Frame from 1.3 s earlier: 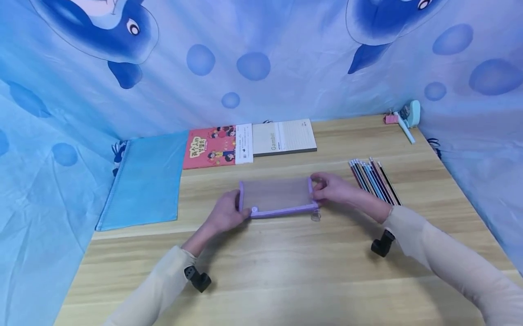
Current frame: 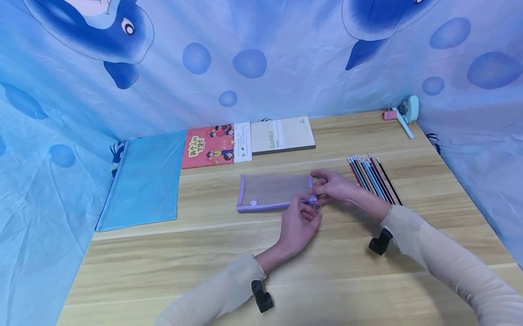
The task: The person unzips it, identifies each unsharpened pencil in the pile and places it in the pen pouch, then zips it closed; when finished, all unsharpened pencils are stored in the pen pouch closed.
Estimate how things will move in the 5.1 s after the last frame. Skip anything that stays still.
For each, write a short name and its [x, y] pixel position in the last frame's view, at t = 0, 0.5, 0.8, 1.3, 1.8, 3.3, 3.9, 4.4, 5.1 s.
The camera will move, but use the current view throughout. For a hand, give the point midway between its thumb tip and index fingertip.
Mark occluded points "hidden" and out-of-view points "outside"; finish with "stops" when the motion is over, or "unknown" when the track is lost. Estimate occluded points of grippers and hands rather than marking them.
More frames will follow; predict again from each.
purple mesh pen pouch: [276, 192] [277, 193] [276, 192] [275, 192] [275, 193] [285, 187] [282, 191] [278, 195] [268, 210]
left hand: [312, 209] [308, 207] [306, 205] [306, 205] [303, 208] [242, 214] [268, 207] [285, 206] [271, 198]
right hand: [308, 184] [308, 185] [308, 186] [307, 187] [306, 188] [318, 180] [313, 183] [314, 180] [362, 176]

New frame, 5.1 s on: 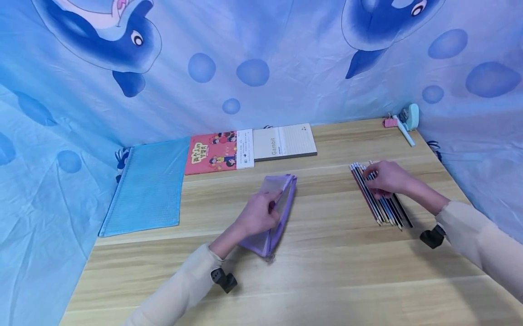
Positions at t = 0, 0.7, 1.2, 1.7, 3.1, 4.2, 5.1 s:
left hand: [273, 203] [273, 203] [274, 202] [273, 201] [278, 191] [274, 192] [273, 192]

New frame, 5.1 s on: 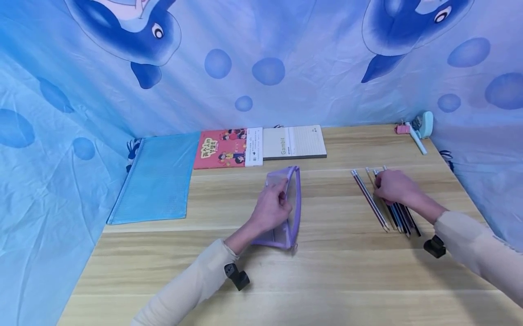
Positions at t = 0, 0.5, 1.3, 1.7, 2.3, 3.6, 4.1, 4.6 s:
yellow pencil: [380, 197] [379, 195] [343, 187] [315, 189] [295, 194] hidden hidden hidden

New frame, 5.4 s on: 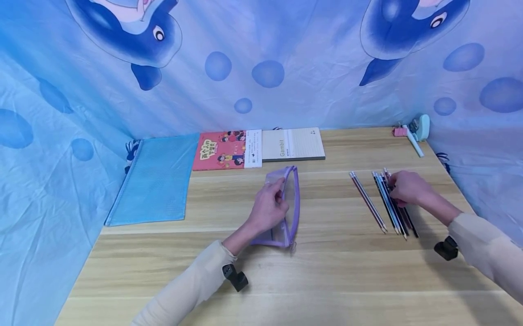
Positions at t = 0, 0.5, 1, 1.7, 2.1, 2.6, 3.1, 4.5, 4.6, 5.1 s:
dark striped pencil: hidden [393, 203] [382, 198] [364, 191] [338, 198] [295, 201] [299, 212] hidden hidden hidden

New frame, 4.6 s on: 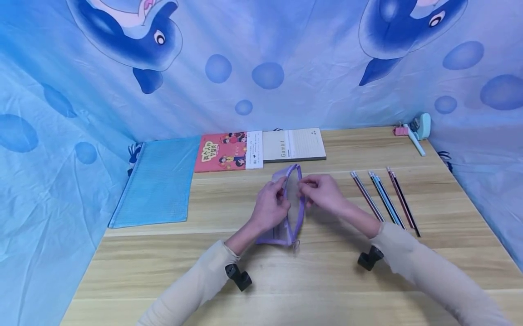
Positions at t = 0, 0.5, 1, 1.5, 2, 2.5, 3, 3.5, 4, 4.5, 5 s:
red pencil: [401, 199] [401, 199] [401, 199] [400, 199] [397, 199] [396, 191] [355, 188] [314, 188] [294, 193] hidden hidden
right hand: [297, 186] [362, 166] [395, 182] [392, 185] [388, 187] [386, 176] [351, 171] [315, 170] [296, 182] [292, 190] [343, 176]

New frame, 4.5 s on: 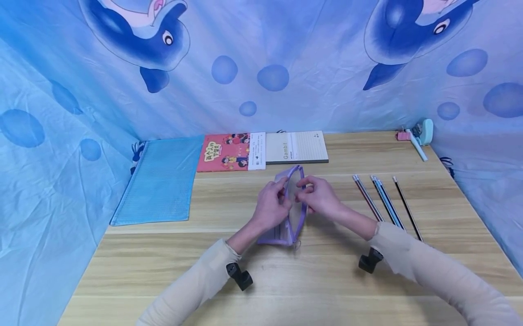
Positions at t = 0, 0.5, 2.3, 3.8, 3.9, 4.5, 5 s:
black pencil: [408, 208] [408, 208] hidden [310, 189] [306, 191] [296, 199] [290, 204]
right hand: [294, 191] [345, 179] unknown

